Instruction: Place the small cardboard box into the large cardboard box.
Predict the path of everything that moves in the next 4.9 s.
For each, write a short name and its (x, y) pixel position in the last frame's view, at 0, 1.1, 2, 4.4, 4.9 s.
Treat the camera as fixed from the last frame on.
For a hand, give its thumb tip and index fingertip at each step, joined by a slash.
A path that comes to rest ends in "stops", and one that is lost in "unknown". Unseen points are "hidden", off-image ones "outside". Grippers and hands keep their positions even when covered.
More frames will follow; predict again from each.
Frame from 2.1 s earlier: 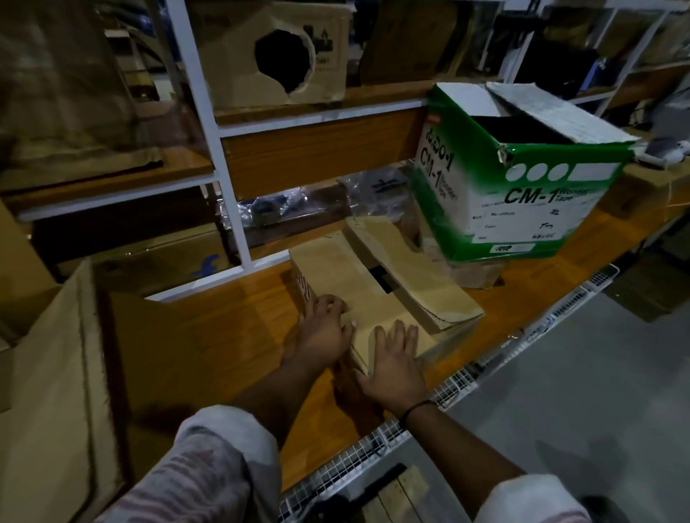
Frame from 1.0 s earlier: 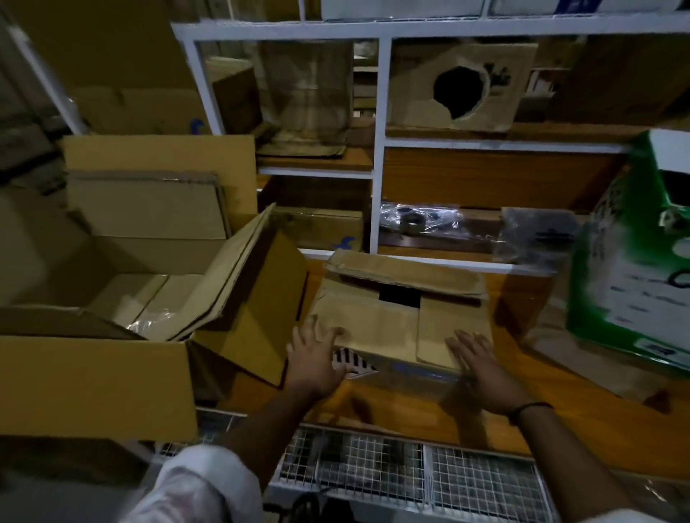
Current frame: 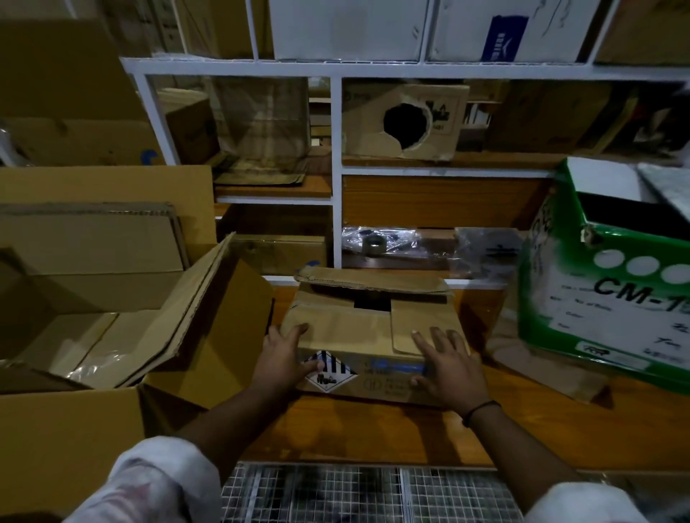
small brown cardboard box with hazard label: (372, 336) (176, 201) outside (46, 299) (42, 315)
left hand: (324, 362)/(305, 321) (87, 245)/(49, 181) outside unknown
right hand: (412, 376)/(417, 326) (251, 256)/(251, 184) outside (47, 318)/(62, 302) (55, 320)/(62, 314)

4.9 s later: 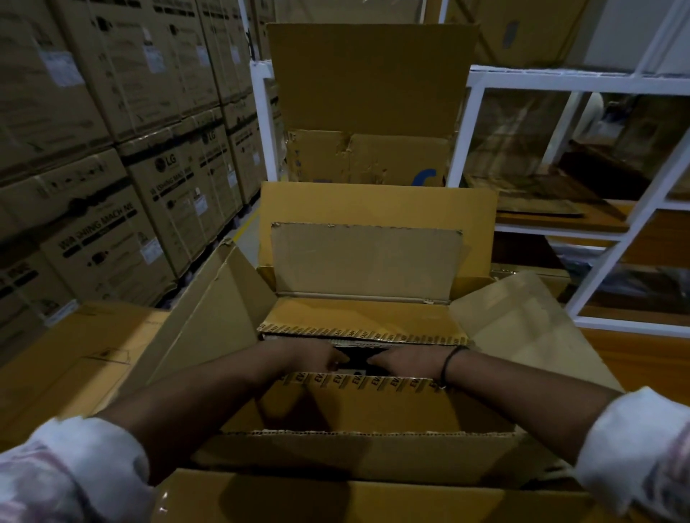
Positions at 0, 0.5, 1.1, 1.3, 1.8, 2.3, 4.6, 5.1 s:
small brown cardboard box with hazard label: (358, 358) (360, 364) (362, 347) (363, 342) (363, 338) (370, 344) (353, 406) (351, 404)
right hand: (386, 368)/(372, 357) (382, 385)/(374, 360) (394, 381)/(382, 363) (382, 386)/(393, 379) (395, 390)/(408, 362) (471, 355)/(452, 337) (400, 453)/(401, 407) (400, 406)/(406, 377)

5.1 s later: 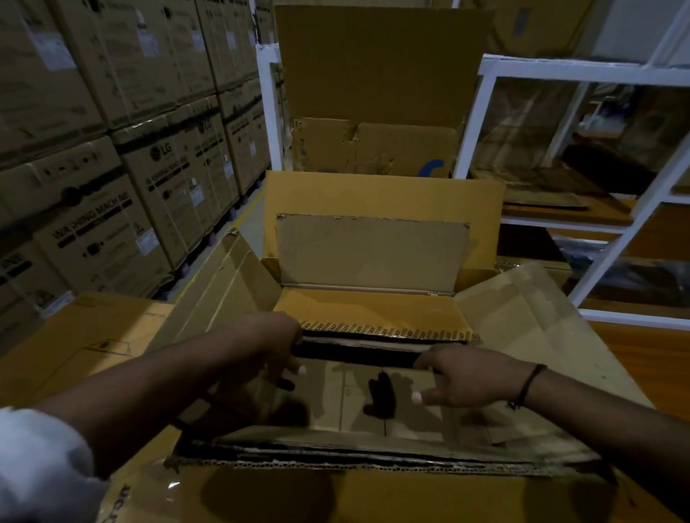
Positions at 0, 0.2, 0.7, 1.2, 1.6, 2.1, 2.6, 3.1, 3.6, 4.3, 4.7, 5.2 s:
small brown cardboard box with hazard label: (361, 394) (360, 390) (362, 376) (362, 361) (360, 367) (360, 368) (360, 364) (362, 360) stops
left hand: (298, 375)/(290, 354) (307, 369)/(305, 352) (313, 325)/(312, 283) (318, 286)/(298, 266) (311, 269)/(289, 263) (321, 280)/(303, 267) (325, 276)/(312, 264) (325, 265)/(312, 268) (326, 272)/(316, 269) (332, 298)/(335, 260) (326, 300)/(331, 264) (331, 291)/(335, 265)
right hand: (413, 396)/(416, 367) (421, 381)/(436, 375) (430, 326)/(433, 307) (432, 266)/(447, 267) (447, 264)/(444, 290) (444, 266)/(446, 282) (453, 258)/(460, 274) (439, 254)/(448, 268) (425, 281)/(425, 261) (370, 293)/(373, 276) (395, 293)/(388, 270) (418, 290)/(414, 272)

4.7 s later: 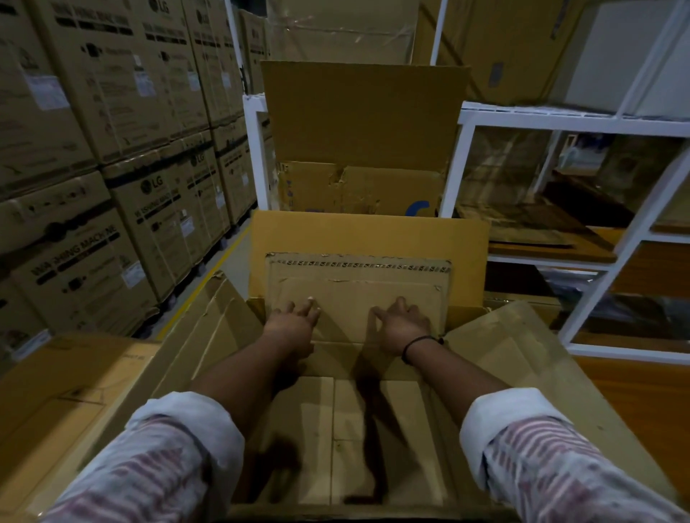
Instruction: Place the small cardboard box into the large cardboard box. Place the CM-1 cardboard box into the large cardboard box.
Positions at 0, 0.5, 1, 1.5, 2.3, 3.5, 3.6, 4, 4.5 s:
small brown cardboard box with hazard label: (354, 397) (352, 395) (352, 393) (352, 394) (380, 361) stops
left hand: (313, 346)/(318, 306) (317, 337)/(322, 308) (317, 323)/(319, 307) (315, 304)/(311, 304) (477, 312)/(471, 311) outside outside outside outside
right hand: (384, 336)/(376, 311) (407, 333)/(403, 313) (400, 329)/(400, 311) (402, 312)/(400, 299) (546, 346)/(551, 332) outside outside outside outside

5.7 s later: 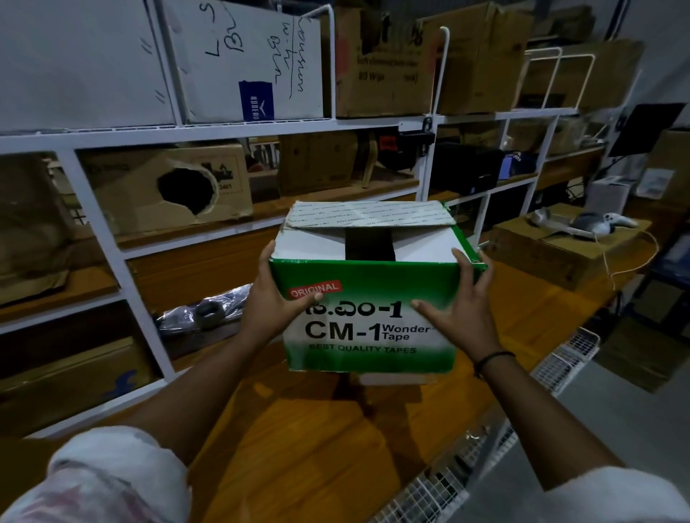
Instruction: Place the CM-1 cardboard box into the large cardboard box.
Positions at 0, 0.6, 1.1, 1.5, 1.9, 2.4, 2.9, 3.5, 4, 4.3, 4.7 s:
green and white CM-1 box: (370, 291) (338, 304) (218, 327) outside hidden hidden hidden outside outside outside outside
left hand: (322, 298)/(274, 243) (289, 337)/(244, 292) (140, 405)/(13, 353) unknown
right hand: (415, 305)/(449, 257) (385, 315)/(421, 271) (286, 336)/(327, 262) (1, 420)/(114, 255) unknown

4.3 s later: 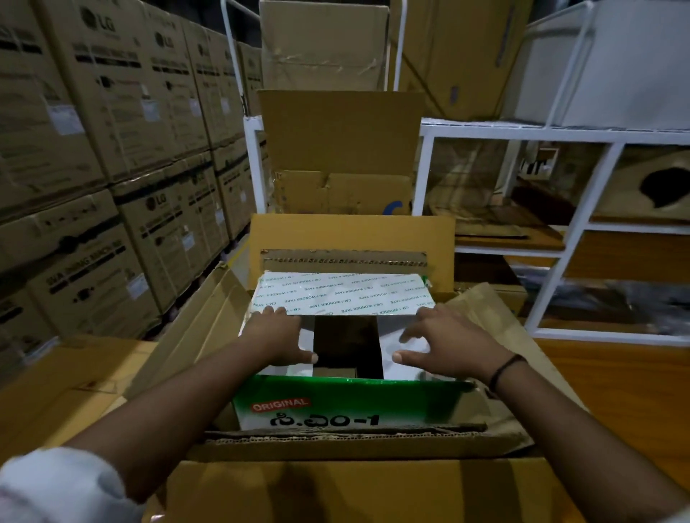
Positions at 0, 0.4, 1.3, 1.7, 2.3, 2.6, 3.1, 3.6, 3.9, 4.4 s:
green and white CM-1 box: (347, 361) (346, 357) (346, 355) (345, 355) (355, 346) (348, 345) (350, 346) (342, 352) (341, 348) (337, 353)
left hand: (316, 359)/(290, 332) (313, 303)/(303, 264) (342, 330)/(332, 320) (380, 375)/(370, 373) (420, 321)/(407, 328) (466, 368)/(464, 344) (370, 357)/(358, 353) (306, 308)/(302, 286) (206, 284)/(209, 267) (257, 322)/(256, 322)
right hand: (394, 355)/(400, 339) (371, 314)/(377, 286) (352, 316)/(352, 304) (389, 366)/(397, 357) (407, 292)/(416, 288) (465, 333)/(473, 321) (390, 326)/(393, 321) (302, 288)/(292, 287) (237, 305)/(235, 277) (300, 315)/(295, 320)

